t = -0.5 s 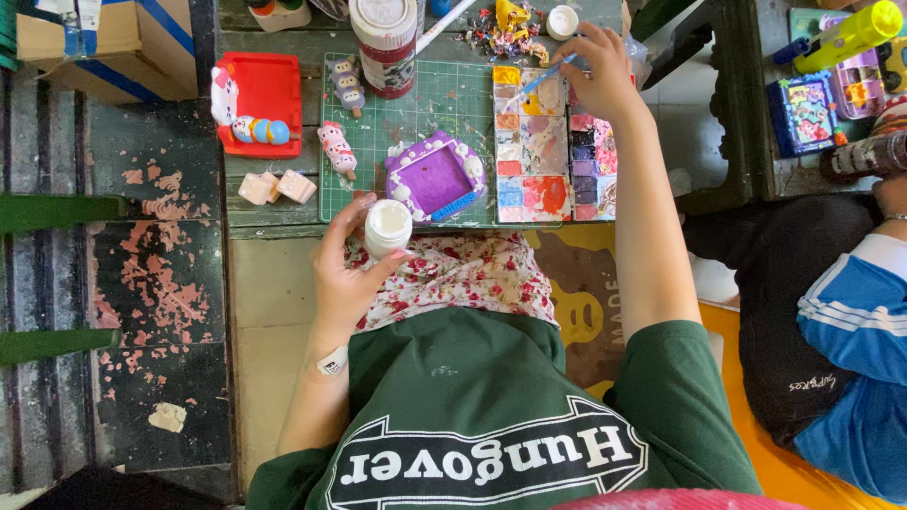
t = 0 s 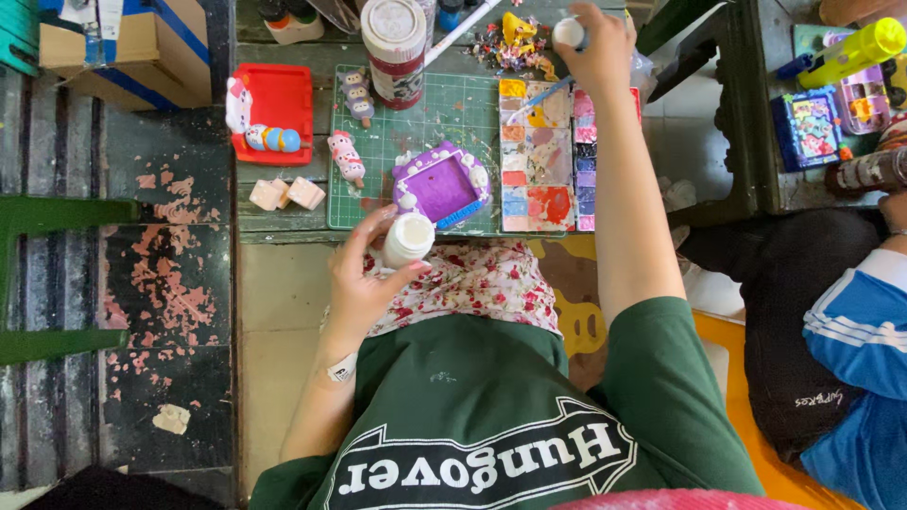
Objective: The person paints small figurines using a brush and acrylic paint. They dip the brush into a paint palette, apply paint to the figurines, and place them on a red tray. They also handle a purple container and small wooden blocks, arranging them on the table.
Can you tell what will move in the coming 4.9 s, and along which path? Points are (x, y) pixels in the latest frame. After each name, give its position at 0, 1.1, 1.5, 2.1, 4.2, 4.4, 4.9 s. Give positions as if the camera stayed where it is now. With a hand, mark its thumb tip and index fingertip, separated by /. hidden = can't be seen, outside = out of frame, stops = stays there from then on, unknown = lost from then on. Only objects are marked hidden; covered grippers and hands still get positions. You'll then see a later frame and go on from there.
small white paint jar: (408, 241) (441, 289) (445, 296) (459, 288) outside outside outside
white jar lid: (568, 33) (481, 285) (476, 292) (496, 283) outside outside outside
left hand: (428, 265)/(389, 207) (458, 308)/(459, 265) (450, 284)/(460, 297) (464, 273)/(487, 284) (415, 14)/outside (417, 25)/outside (467, 4)/outside
right hand: (552, 40)/outside (487, 303)/(480, 268) (486, 313)/(478, 278) (502, 301)/(493, 261) (573, 8)/outside unknown

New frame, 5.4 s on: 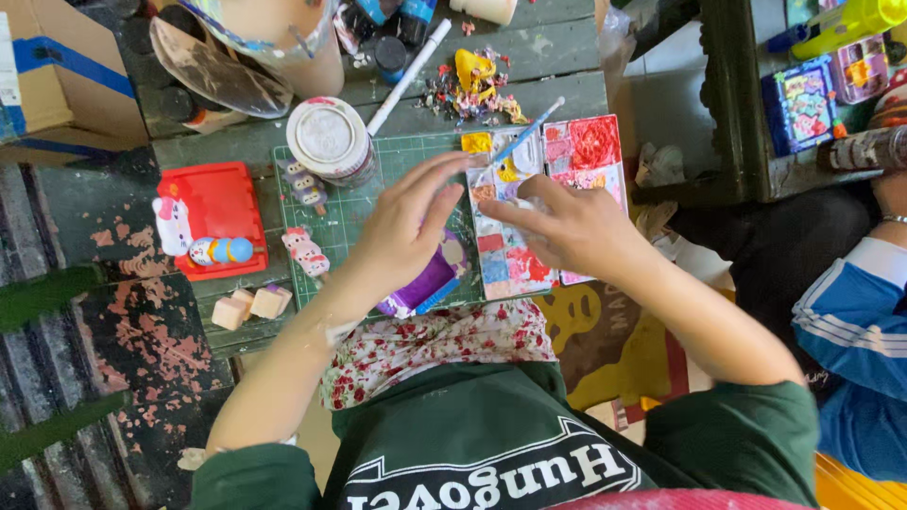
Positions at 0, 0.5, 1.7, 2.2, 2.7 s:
small clear bottle: (516, 207) (516, 220) (518, 222) (518, 222) (526, 254)
left hand: (457, 191)/(467, 159) (446, 193)/(459, 166) (421, 198)/(433, 168) (422, 199)/(433, 171) (490, 218)/(508, 200)
right hand: (529, 228)/(487, 204) (536, 229)/(482, 221) (535, 228)/(481, 221) (536, 229)/(481, 222) (515, 270)/(517, 226)

